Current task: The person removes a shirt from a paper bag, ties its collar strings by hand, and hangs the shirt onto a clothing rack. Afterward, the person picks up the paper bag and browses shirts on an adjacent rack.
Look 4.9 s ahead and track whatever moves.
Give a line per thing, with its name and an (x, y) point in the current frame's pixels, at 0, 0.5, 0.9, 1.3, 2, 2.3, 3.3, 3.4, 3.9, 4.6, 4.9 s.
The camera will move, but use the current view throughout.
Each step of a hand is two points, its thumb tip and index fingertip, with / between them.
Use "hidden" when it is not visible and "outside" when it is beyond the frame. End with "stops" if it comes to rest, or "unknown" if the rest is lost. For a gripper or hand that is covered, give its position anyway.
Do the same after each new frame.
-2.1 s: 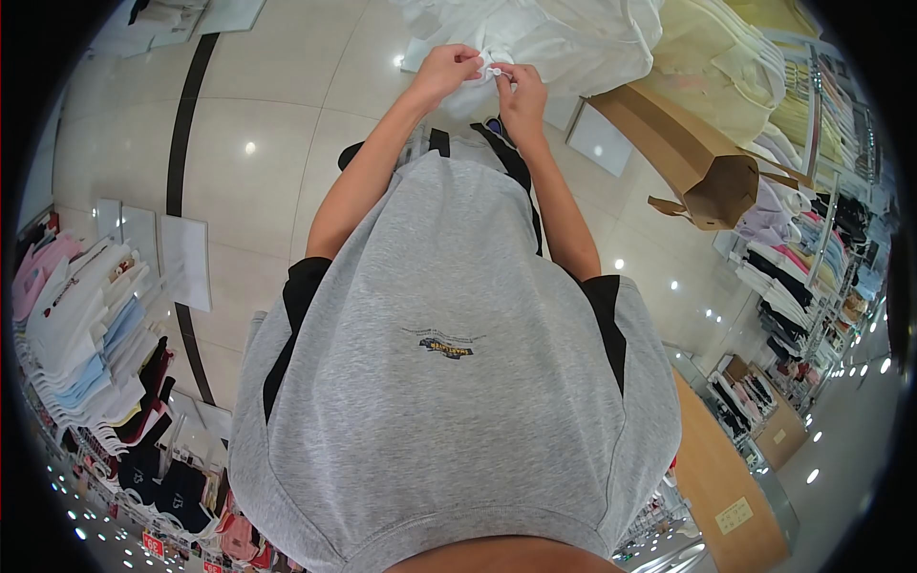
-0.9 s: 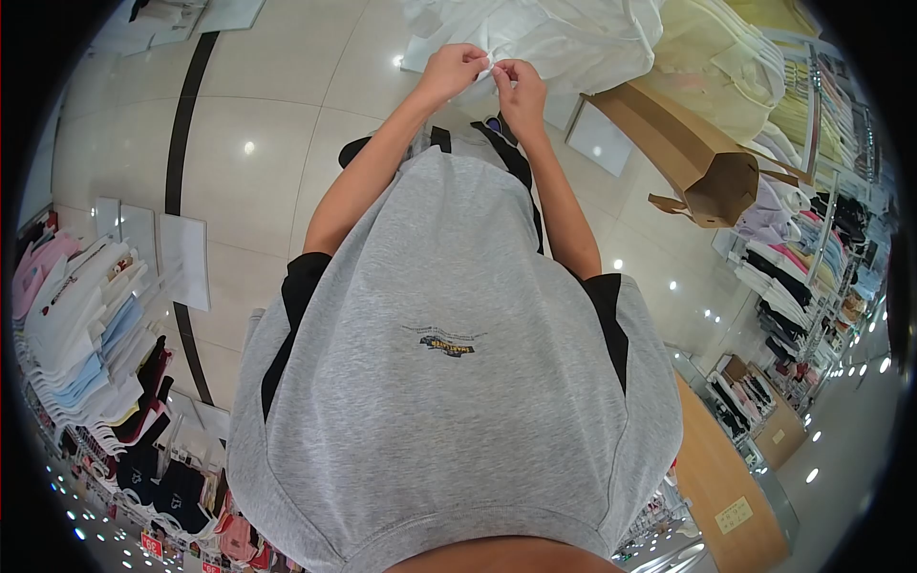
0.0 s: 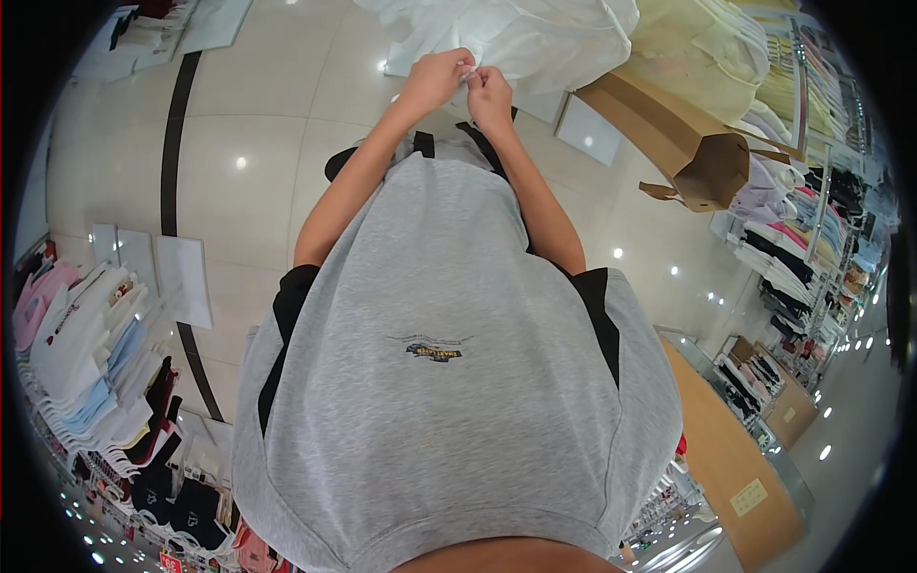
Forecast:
left hand: (468, 66)/(468, 63) (471, 73)/(468, 65) (471, 69)/(468, 62) (469, 67)/(468, 57) (464, 61)/(467, 51) (459, 65)/(457, 58) (457, 53)/(471, 41) (458, 56)/(472, 41) (452, 49)/(454, 44) (463, 54)/(463, 52) (471, 58)/(470, 55)
right hand: (470, 73)/(475, 74) (475, 71)/(479, 72) (476, 67)/(482, 68) (473, 66)/(479, 70) (468, 73)/(474, 58) (481, 64)/(488, 55) (471, 78)/(471, 72) (473, 78)/(472, 68) (491, 81)/(493, 74) (470, 82)/(485, 83) (478, 73)/(488, 70)

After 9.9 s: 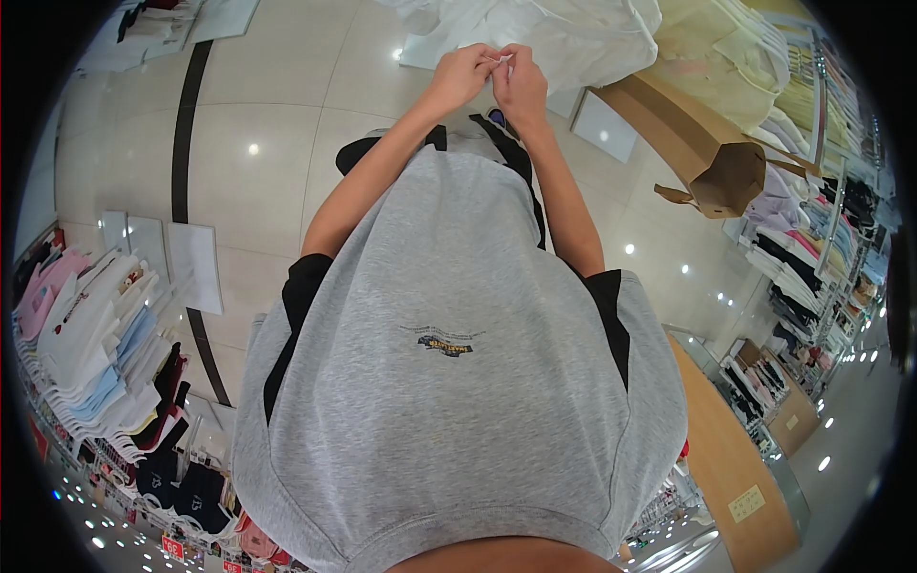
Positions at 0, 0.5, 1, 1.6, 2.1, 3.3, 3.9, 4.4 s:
white shirt with tie strings: (527, 30) (528, 31) (527, 30) (524, 33) outside (539, 13) (550, 16) (564, 31)
left hand: (492, 63)/(497, 59) (491, 61)/(491, 51) (492, 50)/(492, 50) (481, 50)/(485, 33) (485, 77)/(478, 61) outside (627, 16)/(618, 21) (610, 38)/(595, 26)
right hand: (499, 64)/(504, 54) (502, 63)/(512, 49) (477, 83)/(497, 62) (479, 96)/(481, 89) (517, 120)/(518, 109) (634, 55)/(648, 35) (627, 76)/(632, 56) (588, 125)/(590, 108)

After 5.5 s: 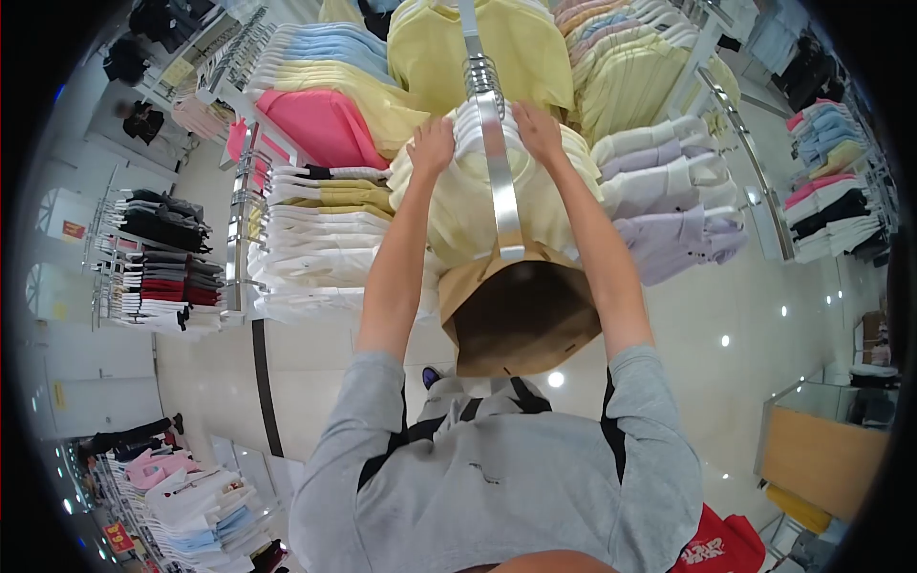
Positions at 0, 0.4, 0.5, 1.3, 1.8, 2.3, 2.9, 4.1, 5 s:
left hand: (449, 119)/(441, 115) (452, 147)/(436, 137) (454, 159)/(437, 146) (466, 198)/(440, 169) (460, 195)/(451, 184) (456, 125)/(450, 128) (468, 169)/(457, 145) (456, 192)/(441, 160) (462, 225)/(445, 189)
right hand: (517, 104)/(520, 101) (522, 131)/(520, 123) (518, 154)/(526, 133) (531, 204)/(529, 185) (541, 203)/(535, 186) (505, 123)/(516, 107) (531, 181)/(532, 148) (534, 212)/(531, 191) (540, 234)/(538, 216)

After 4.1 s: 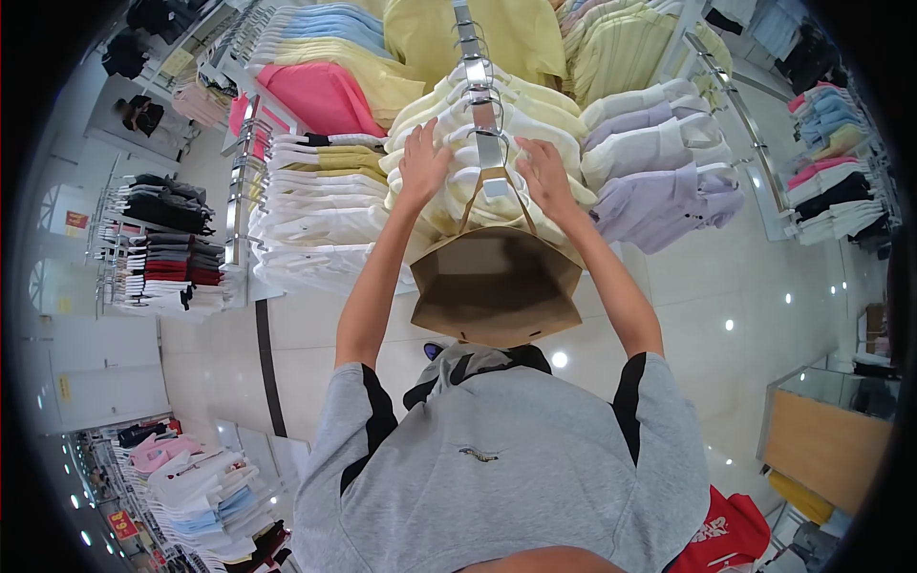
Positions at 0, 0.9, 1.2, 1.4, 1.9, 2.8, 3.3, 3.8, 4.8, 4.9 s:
brown paper bag: (496, 285) (496, 285) (496, 285) (496, 285) (511, 304) (500, 331) (534, 389) (596, 443) (692, 500) (709, 509)
bunch of pale yellow and white shirts on hangers: (484, 150) (486, 150) (491, 152) (490, 154) (497, 173) stops
left hand: (448, 149)/(433, 120) (453, 177)/(436, 144) (456, 199)/(440, 165) (455, 205)/(437, 173) (452, 227)/(437, 200) (505, 278)/(506, 270) (563, 354)/(555, 343) (635, 404)/(640, 400) (713, 519)/(719, 524) (725, 531)/(734, 535)
right hand: (523, 163)/(519, 143) (528, 180)/(525, 162) (530, 198)/(525, 185) (530, 207)/(523, 191) (517, 224)/(523, 220) (522, 279)/(519, 286) (589, 373)/(585, 368) (639, 446)/(646, 437) (656, 523)/(660, 522) (642, 525)/(644, 523)

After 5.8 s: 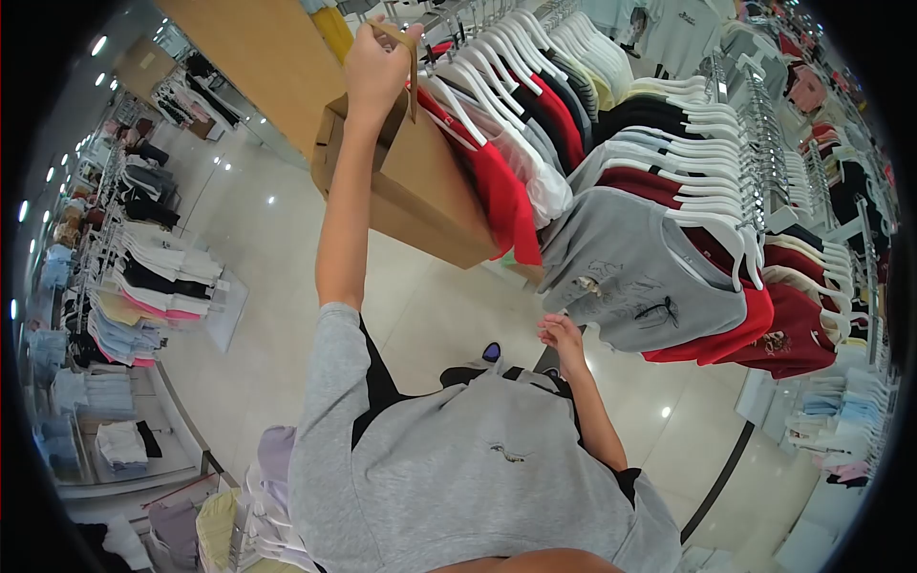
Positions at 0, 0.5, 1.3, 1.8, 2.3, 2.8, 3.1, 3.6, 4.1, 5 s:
brown paper bag: (410, 182) (414, 192) (427, 190) (422, 191) (421, 188) (420, 189) (421, 189) (421, 192) (422, 182) (416, 184)
left hand: (421, 28)/(380, 17) (431, 35)/(402, 36) (427, 70)/(413, 74) (408, 77)/(399, 75) (384, 33)/(385, 19) (392, 39)/(406, 27) (417, 53)/(423, 44) (425, 60)/(434, 50) (403, 3)/outside (395, 79)/(390, 70)

